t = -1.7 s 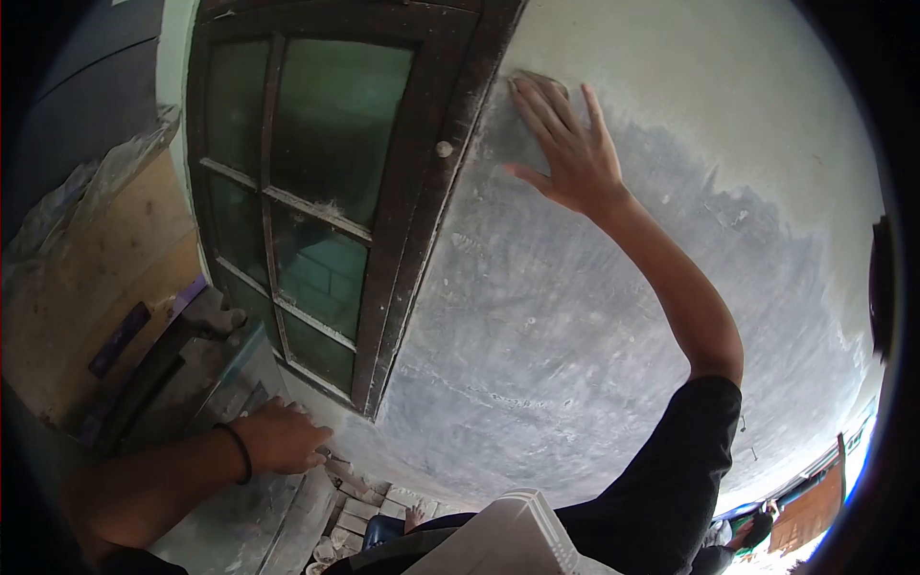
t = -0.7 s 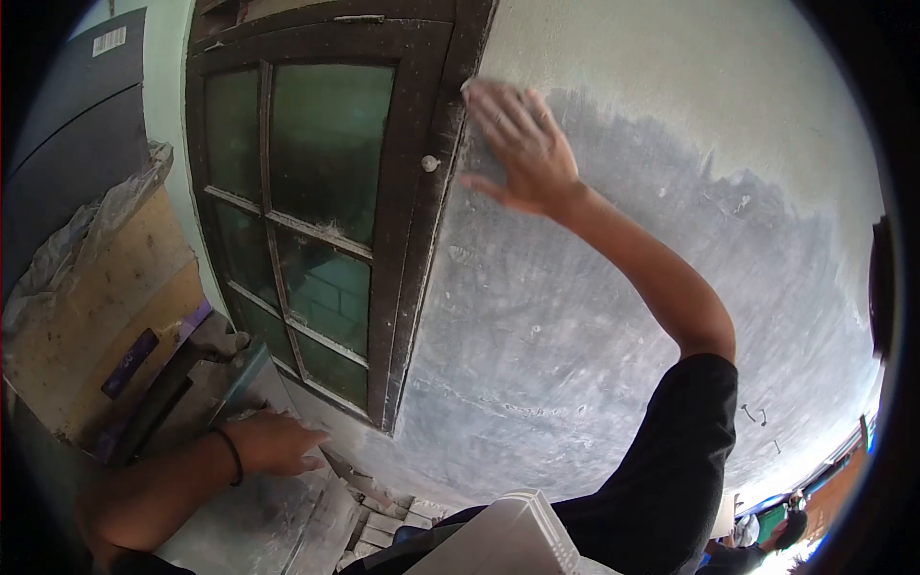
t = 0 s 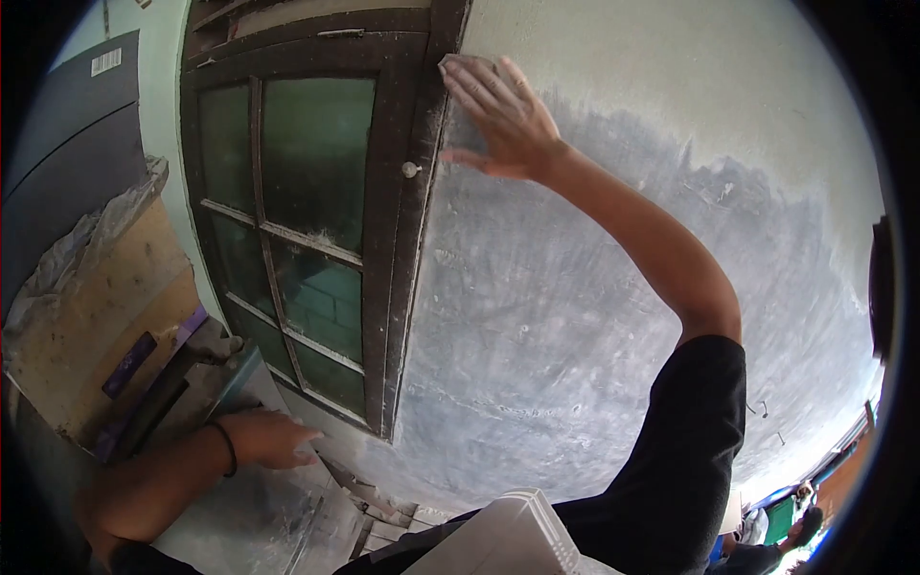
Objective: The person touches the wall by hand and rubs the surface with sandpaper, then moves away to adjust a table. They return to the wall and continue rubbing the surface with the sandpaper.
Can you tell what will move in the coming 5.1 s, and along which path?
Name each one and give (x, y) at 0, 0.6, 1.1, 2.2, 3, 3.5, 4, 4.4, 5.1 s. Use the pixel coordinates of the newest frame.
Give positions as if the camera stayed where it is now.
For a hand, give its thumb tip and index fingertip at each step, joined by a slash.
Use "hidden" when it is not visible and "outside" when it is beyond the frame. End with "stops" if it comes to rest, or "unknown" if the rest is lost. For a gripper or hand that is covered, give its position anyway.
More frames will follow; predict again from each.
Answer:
small piece of sandpaper: (466, 70) (438, 95) (439, 74) (475, 85) (461, 109) (473, 112) (466, 83) (476, 94) (474, 87)
right hand: (443, 164)/(444, 85) (422, 153)/(426, 75) (420, 143)/(424, 69) (450, 166)/(452, 97) (459, 167)/(451, 95) (460, 192)/(459, 115) (449, 160)/(454, 85) (453, 167)/(457, 96) (462, 154)/(461, 86)

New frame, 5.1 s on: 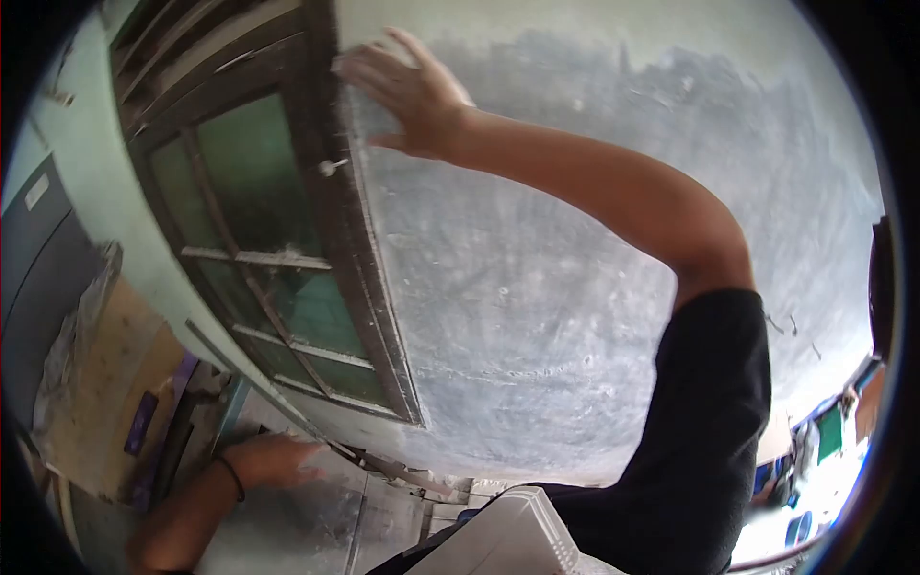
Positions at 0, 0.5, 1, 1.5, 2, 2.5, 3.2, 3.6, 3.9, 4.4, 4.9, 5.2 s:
small piece of sandpaper: (359, 65) (363, 62) (356, 64) (348, 66) (375, 77) (344, 70) (360, 80) (350, 71) (365, 84) (344, 66) (342, 66) (350, 74)
left hand: (321, 476)/(321, 446) (317, 478)/(314, 450) (318, 474)/(319, 437) (313, 474)/(315, 438) (315, 474)/(317, 443) (319, 477)/(320, 449) (327, 490)/(328, 465) (326, 487)/(327, 461) stops

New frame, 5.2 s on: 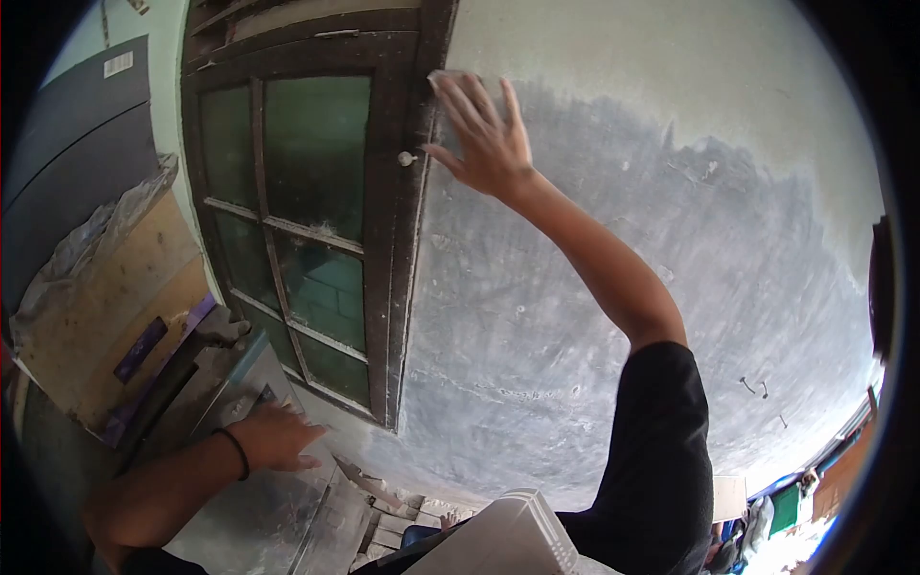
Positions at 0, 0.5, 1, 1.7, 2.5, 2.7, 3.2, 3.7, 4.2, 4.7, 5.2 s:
small piece of sandpaper: (453, 85) (454, 78) (457, 108) (449, 77) (451, 78) (453, 98) (441, 62) (446, 95) (466, 100) (444, 63) (462, 82)
right hand: (430, 150)/(444, 90) (429, 147)/(446, 85) (430, 171)/(447, 109) (425, 144)/(442, 83) (421, 154)/(442, 85) (425, 172)/(446, 101) (417, 127)/(435, 60) (423, 163)/(442, 93) (441, 160)/(455, 95) (428, 128)/(439, 64) (448, 144)/(453, 81)

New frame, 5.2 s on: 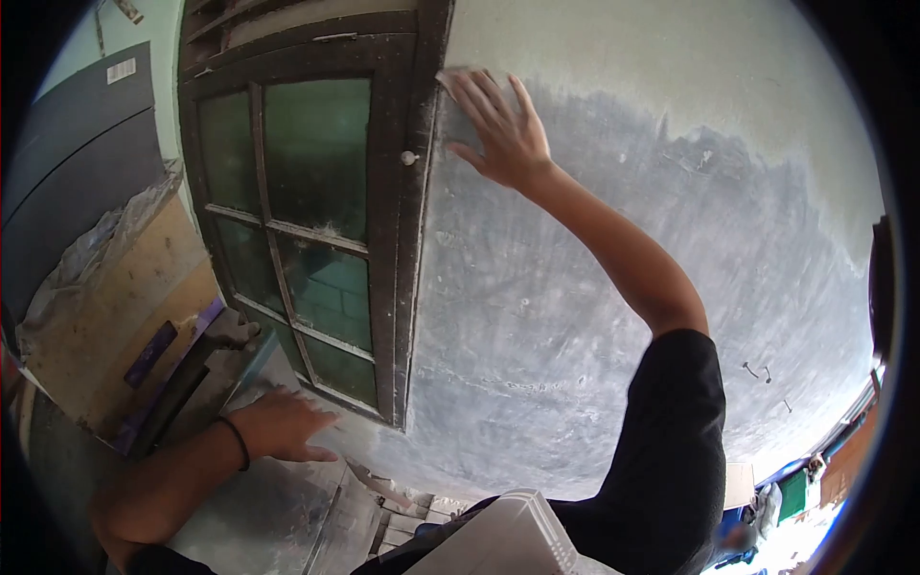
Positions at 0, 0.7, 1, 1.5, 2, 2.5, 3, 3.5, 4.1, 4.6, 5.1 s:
small piece of sandpaper: (461, 82) (443, 66) (461, 78) (451, 72) (454, 73) (458, 75) (447, 69) (473, 86) (450, 66) (475, 87) (464, 80)
left hand: (335, 462)/(331, 418) (341, 472)/(339, 429) (337, 468)/(335, 426) (341, 465)/(336, 432) (369, 483)/(341, 441) (370, 488)/(343, 443) unknown
right hand: (449, 142)/(452, 81) (435, 127)/(438, 66) (449, 136)/(451, 79) (458, 139)/(445, 76) unknown

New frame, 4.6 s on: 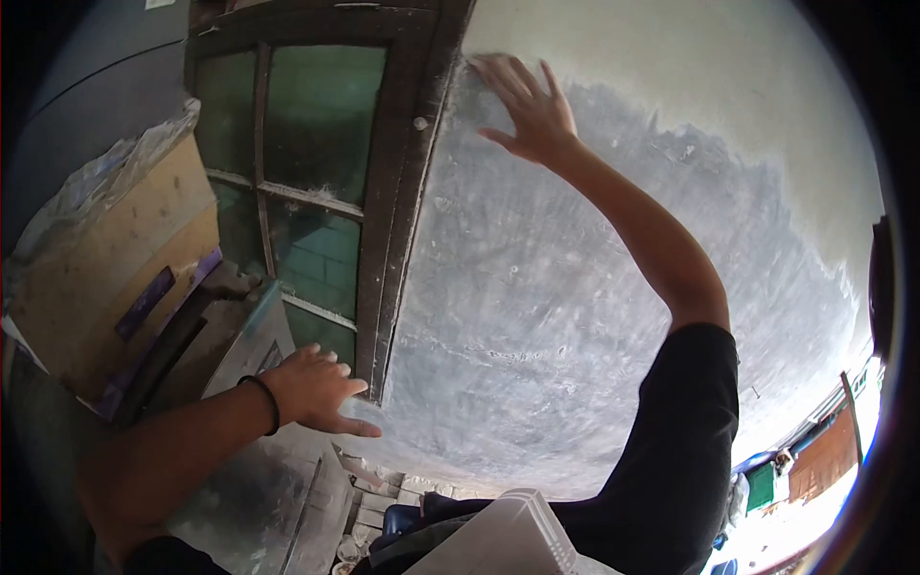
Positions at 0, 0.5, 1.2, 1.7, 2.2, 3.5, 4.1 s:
small piece of sandpaper: (492, 66) (482, 59) (479, 83) (536, 135) (601, 199) hidden hidden
left hand: (374, 440)/(353, 389) (378, 445)/(349, 398) (374, 449)/(349, 399) (347, 426)/(346, 386) (330, 404)/(326, 375) (350, 407)/(352, 391) (352, 389)/(362, 366)
right hand: (477, 125)/(477, 63) (467, 120)/(467, 57) (463, 140)/(472, 84) (526, 190)/(530, 138) (612, 231)/(597, 202) (539, 518)/(537, 511) (554, 503)/(553, 489)

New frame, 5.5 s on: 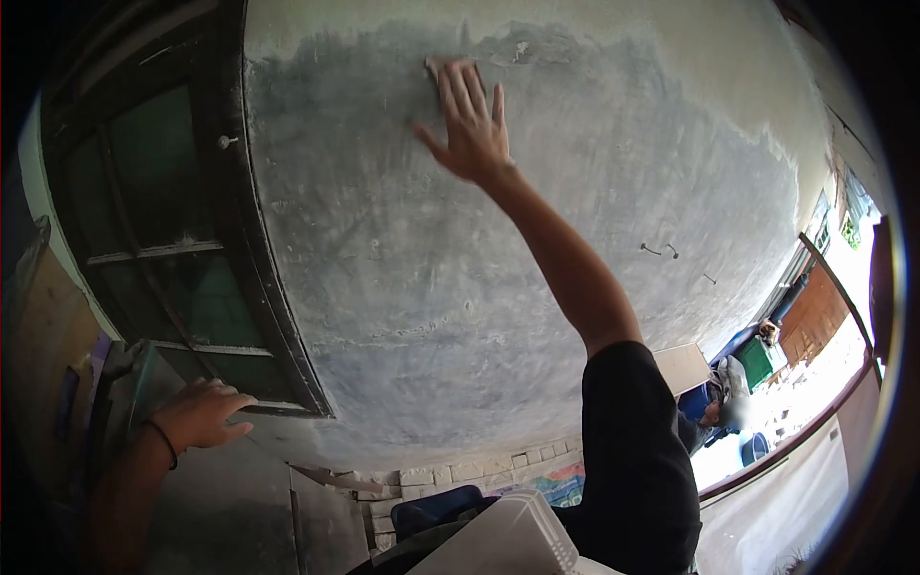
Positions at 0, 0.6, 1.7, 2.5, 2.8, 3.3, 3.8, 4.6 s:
small piece of sandpaper: (453, 75) (549, 106) (544, 125) (518, 158) (545, 119) (537, 86) (507, 78) (495, 191)
left hand: (250, 431)/(249, 403) (251, 433)/(250, 404) (255, 430)/(248, 386) (251, 429)/(244, 377) (252, 430)/(245, 379) (251, 431)/(245, 380) (249, 430)/(245, 384) (258, 448)/(252, 404)
right hand: (417, 128)/(444, 72) (497, 139)/(536, 102) (503, 161)/(535, 123) (489, 194)/(516, 148) (496, 158)/(534, 117) (485, 126)/(524, 86) (463, 130)/(494, 84) (458, 216)/(488, 174)

